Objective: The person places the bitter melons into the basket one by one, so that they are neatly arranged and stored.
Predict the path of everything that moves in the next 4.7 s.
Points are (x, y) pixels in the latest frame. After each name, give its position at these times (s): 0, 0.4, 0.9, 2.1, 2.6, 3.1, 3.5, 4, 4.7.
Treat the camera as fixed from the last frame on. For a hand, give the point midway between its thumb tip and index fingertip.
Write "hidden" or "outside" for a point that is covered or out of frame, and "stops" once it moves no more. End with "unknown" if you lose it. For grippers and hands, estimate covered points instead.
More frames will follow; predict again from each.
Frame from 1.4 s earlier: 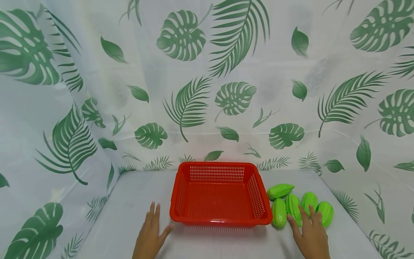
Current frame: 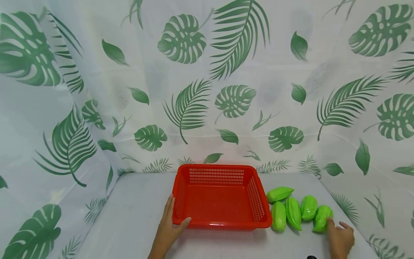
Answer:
green bitter melon: (322, 219) (321, 218) (321, 218) (308, 189) (271, 173) (229, 182) (213, 193) (206, 196) (198, 193)
right hand: (343, 220) (338, 217) (334, 217) (317, 190) (280, 172) (236, 180) (219, 194) (214, 195) (205, 191)

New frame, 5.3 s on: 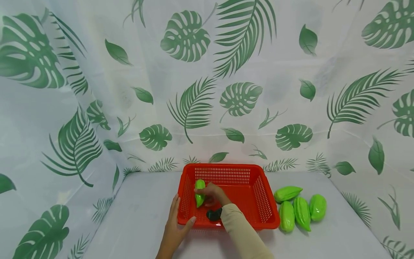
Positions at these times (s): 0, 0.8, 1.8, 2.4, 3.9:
right hand: (206, 191) (204, 194) (204, 194) (209, 192) (337, 221)

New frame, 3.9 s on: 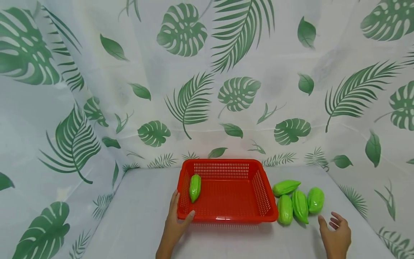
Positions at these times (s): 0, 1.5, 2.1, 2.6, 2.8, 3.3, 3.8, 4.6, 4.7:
green bitter melon: (315, 201) (315, 201) (315, 200) (316, 200) (320, 200) (326, 197) (321, 198) (301, 180) (295, 177)
right hand: (334, 213) (329, 206) (327, 204) (324, 205) (327, 204) (331, 201) (322, 200) (306, 182) (299, 180)

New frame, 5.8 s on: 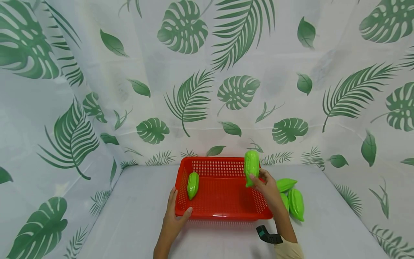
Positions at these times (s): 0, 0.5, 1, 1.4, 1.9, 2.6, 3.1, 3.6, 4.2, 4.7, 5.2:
green bitter melon: (252, 168) (237, 171) (223, 174) (212, 181) (208, 185) (205, 185) stops
right hand: (259, 170) (246, 173) (230, 177) (220, 184) (216, 187) (212, 186) (212, 185) (211, 185) (212, 184) (211, 186) (220, 176)

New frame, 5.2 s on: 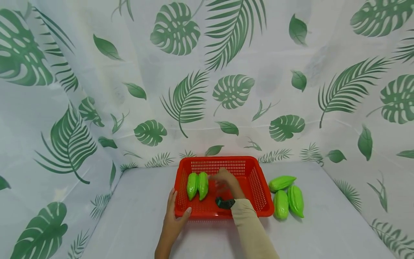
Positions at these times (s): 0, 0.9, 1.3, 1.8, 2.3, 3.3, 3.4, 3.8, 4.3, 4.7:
green bitter melon: (296, 201) (296, 201) (296, 201) (296, 200) (295, 199) (295, 198) (295, 198) (296, 199) (301, 200) (308, 192)
right hand: (219, 176) (293, 177) (312, 201) (307, 203) (305, 202) (304, 203) (304, 203) (305, 204) (310, 204) (314, 196)

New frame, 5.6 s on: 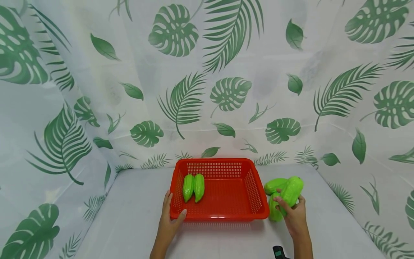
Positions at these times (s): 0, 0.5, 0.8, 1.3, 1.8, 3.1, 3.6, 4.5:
green bitter melon: (290, 194) (287, 189) (285, 187) (275, 184) (266, 181) (224, 178) (214, 186) (210, 187)
right hand: (289, 192) (292, 185) (292, 181) (284, 180) (269, 176) (231, 174) (220, 184) (217, 183)

